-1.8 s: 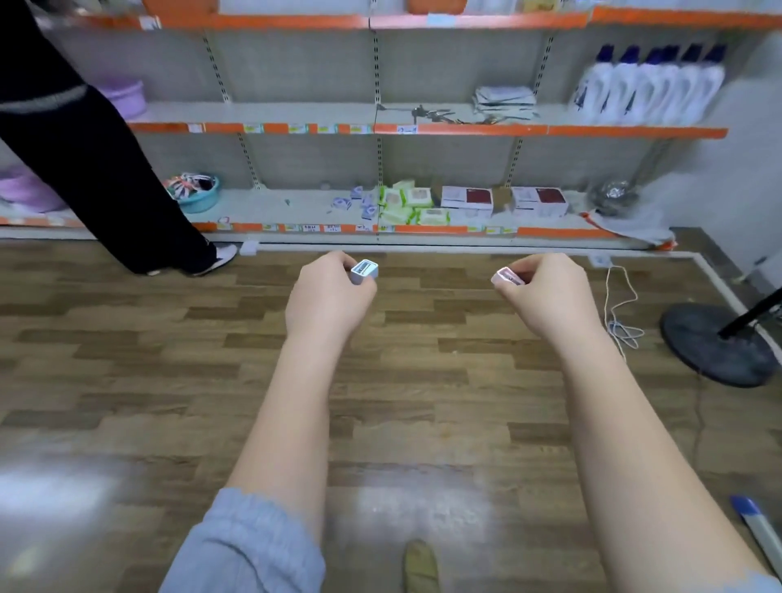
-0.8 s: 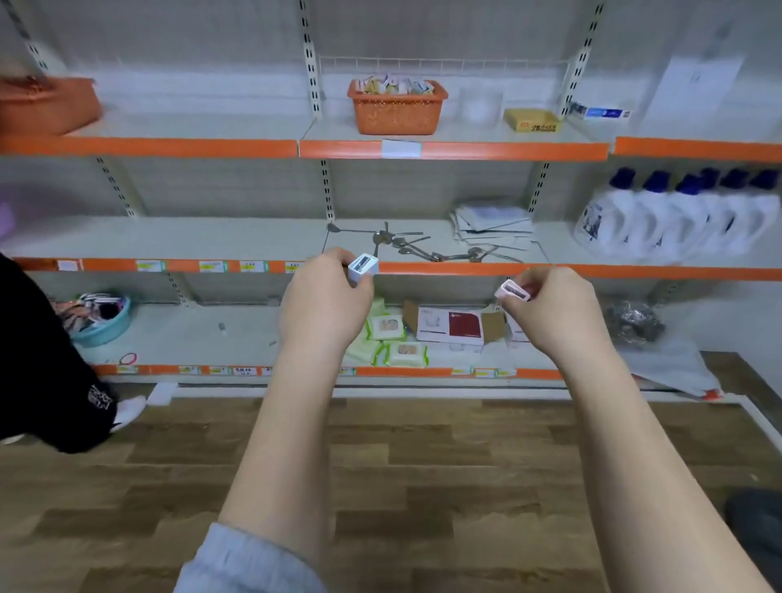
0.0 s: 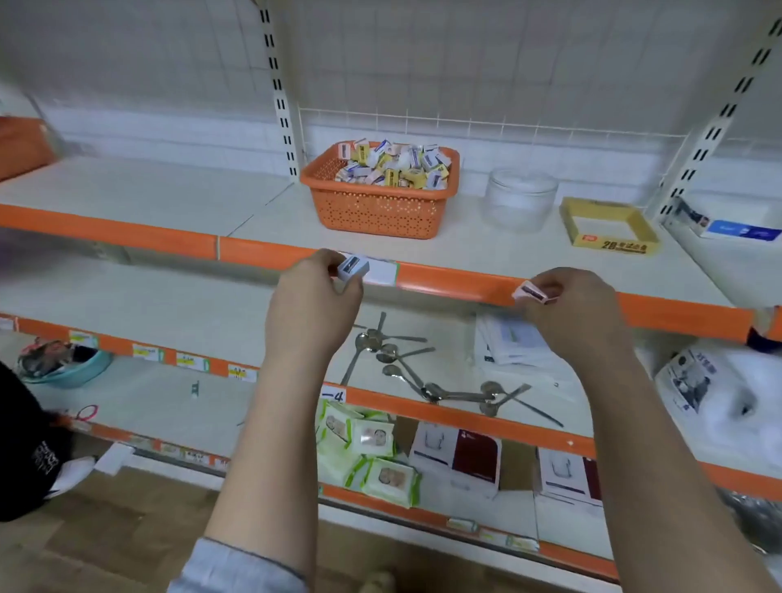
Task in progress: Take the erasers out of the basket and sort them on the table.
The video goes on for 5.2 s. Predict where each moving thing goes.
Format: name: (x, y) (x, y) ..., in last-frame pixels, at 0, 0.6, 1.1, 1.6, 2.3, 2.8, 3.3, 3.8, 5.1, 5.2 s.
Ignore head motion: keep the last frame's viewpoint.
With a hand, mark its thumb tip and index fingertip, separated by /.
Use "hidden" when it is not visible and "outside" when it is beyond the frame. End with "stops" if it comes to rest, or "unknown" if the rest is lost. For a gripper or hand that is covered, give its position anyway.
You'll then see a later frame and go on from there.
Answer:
light blue pencil sharpener: (352, 268) (400, 170) (443, 165) (483, 185) (495, 246) stops
pink pencil sharpener: (532, 292) (536, 215) (536, 229) (523, 243) stops
light blue pencil sharpener: hidden hidden hidden hidden hidden hidden (430, 174) (456, 151) (513, 246) (513, 247)
pink pencil sharpener: hidden hidden hidden hidden hidden hidden hidden hidden (461, 142) (476, 152)
left hand: (357, 268)/(352, 261) (403, 171)/(397, 164) (449, 166)/(441, 154) (484, 187)/(483, 173) (492, 212)/(487, 195) (386, 156)/(389, 149) (360, 154)/(364, 148) (386, 154)/(392, 151) (468, 149)/(467, 134) (480, 161)/(482, 147)
right hand: (519, 289)/(522, 288) (530, 214)/(534, 222) (531, 228)/(533, 234) (531, 234)/(534, 227) (554, 209)/(553, 201) (466, 168)/(469, 162) (438, 179)/(429, 168) (459, 156)/(461, 147) (521, 241)/(516, 239) (524, 243)/(516, 241)

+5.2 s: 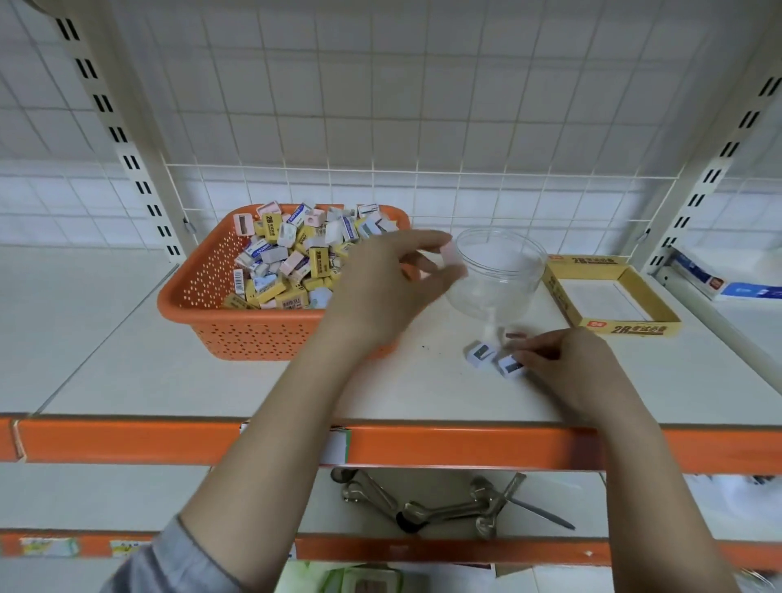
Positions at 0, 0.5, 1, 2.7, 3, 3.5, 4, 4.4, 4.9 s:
pink pencil sharpener: (451, 253) (470, 373) stops
light blue pencil sharpener: hidden hidden hidden hidden (347, 263) (335, 293) (330, 345) (424, 389) (448, 392)
pale lilac pencil sharpener: hidden hidden hidden hidden hidden hidden hidden (457, 275) (525, 392)
left hand: (457, 266)/(455, 239) (477, 384)/(479, 347) (392, 297)/(406, 283) (356, 308)/(360, 305) (352, 269)/(353, 256) (348, 300)/(355, 270) (342, 354)/(346, 320) (442, 390)/(440, 380) (468, 357)/(475, 324)
right hand: (520, 350)/(507, 345) (550, 318)/(540, 315) (408, 220)/(404, 214) (497, 350)/(489, 343) (485, 351)/(480, 345) (361, 271)/(357, 261) (366, 280)/(359, 271) (457, 263)/(461, 261) (527, 381)/(524, 380)

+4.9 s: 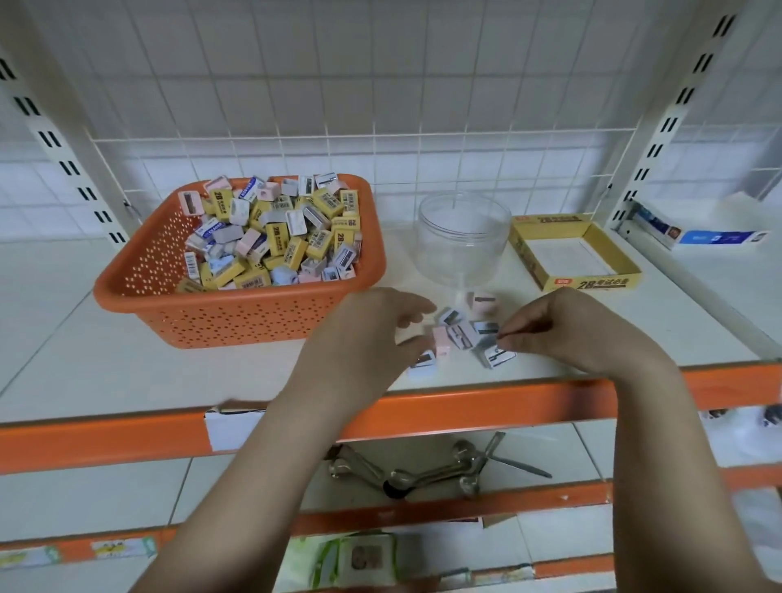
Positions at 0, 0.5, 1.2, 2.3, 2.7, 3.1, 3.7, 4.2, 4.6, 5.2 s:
light blue pencil sharpener: hidden hidden hidden (373, 213) (376, 218) (414, 227) (516, 323) (522, 334) stops
yellow 2B eraser: hidden hidden hidden hidden hidden hidden (453, 241) (581, 283) (625, 326) hidden
left hand: (436, 324)/(441, 289) (300, 237)/(309, 228) (232, 222)/(242, 218) (311, 254)/(282, 235) (303, 263)/(293, 245) (311, 213)/(303, 201) (452, 251)/(446, 233) (579, 292)/(565, 277) (625, 332)/(609, 314) (371, 202)/(383, 203)
right hand: (498, 343)/(494, 342) (409, 248)/(402, 244) (345, 261)/(331, 248) (377, 213)/(385, 206) (380, 218)/(386, 209) (421, 225)/(427, 215) (515, 316)/(517, 327) (632, 311)/(623, 320) (695, 312)/(697, 285) (499, 235)/(498, 212)

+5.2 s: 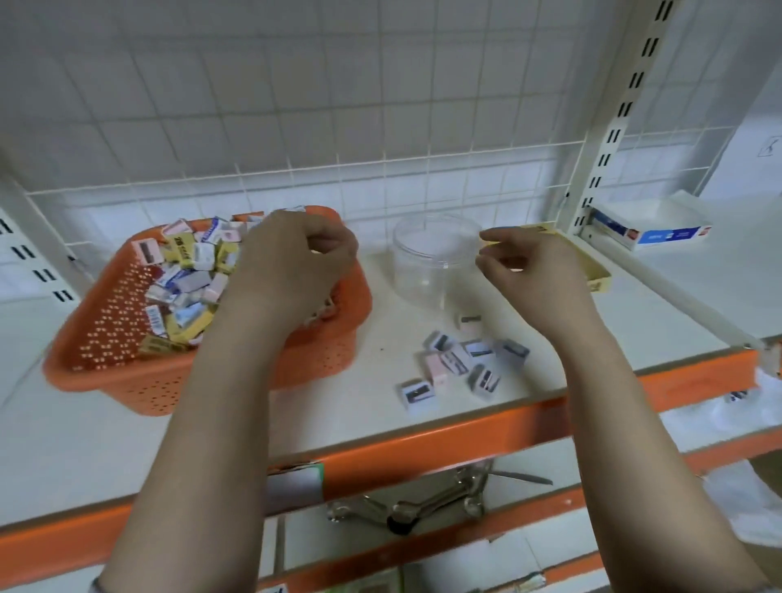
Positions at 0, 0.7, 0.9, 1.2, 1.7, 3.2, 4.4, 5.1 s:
white eraser with blue sleeve: hidden hidden hidden (287, 239) (311, 224) (744, 270) (717, 274) (717, 274)
pink pencil sharpener: hidden hidden hidden hidden hidden (653, 317) (439, 337) hidden
left hand: (351, 237)/(363, 238) (133, 264)/(152, 267) (148, 259)/(163, 259) (156, 244)/(174, 245) (248, 223)/(222, 223) (686, 313)/(651, 297) (453, 320)/(439, 299) (186, 271)/(203, 260)
right hand: (481, 256)/(476, 233) (280, 262)/(300, 246) (281, 264)/(297, 245) (289, 246)/(301, 238) (323, 230)/(313, 227) (761, 271)/(747, 284) (548, 301)/(536, 286) (303, 225)/(299, 211)

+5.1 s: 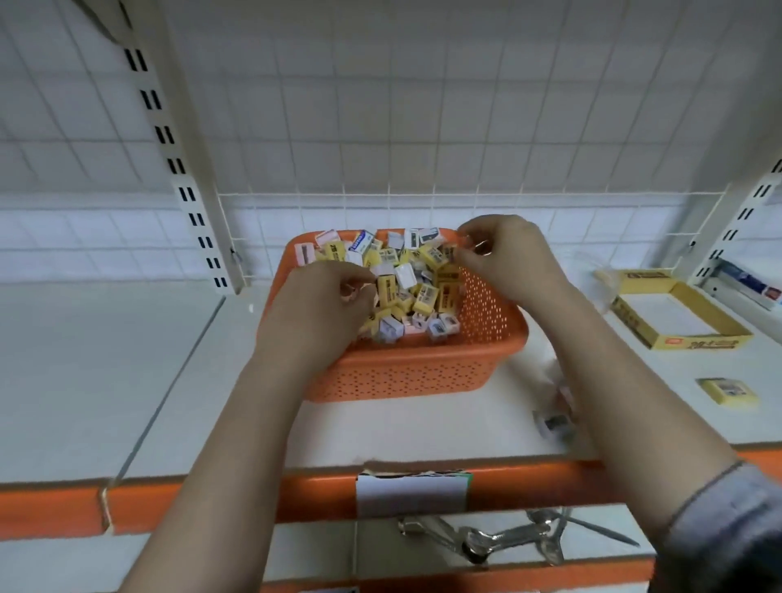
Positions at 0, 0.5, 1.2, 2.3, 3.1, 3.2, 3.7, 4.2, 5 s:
yellow 2B eraser: hidden hidden (478, 237) (761, 339) (762, 400) (758, 399) (758, 399) hidden hidden
whitish pencil sharpener: hidden hidden hidden (651, 363) (612, 390) hidden hidden hidden hidden
left hand: (371, 278)/(379, 270) (344, 258)/(349, 252) (358, 268)/(351, 251) (673, 373)/(639, 334) (630, 401)/(602, 367) (627, 391)/(594, 356) (475, 320)/(465, 289) (367, 284)/(365, 273) (360, 276)/(361, 265)
right hand: (458, 248)/(452, 234) (417, 264)/(437, 245) (473, 246)/(478, 236) (757, 349)/(750, 326) (772, 403)/(754, 375) (766, 390)/(750, 367) (591, 323)/(584, 307) (446, 241)/(438, 212) (434, 246)/(434, 232)

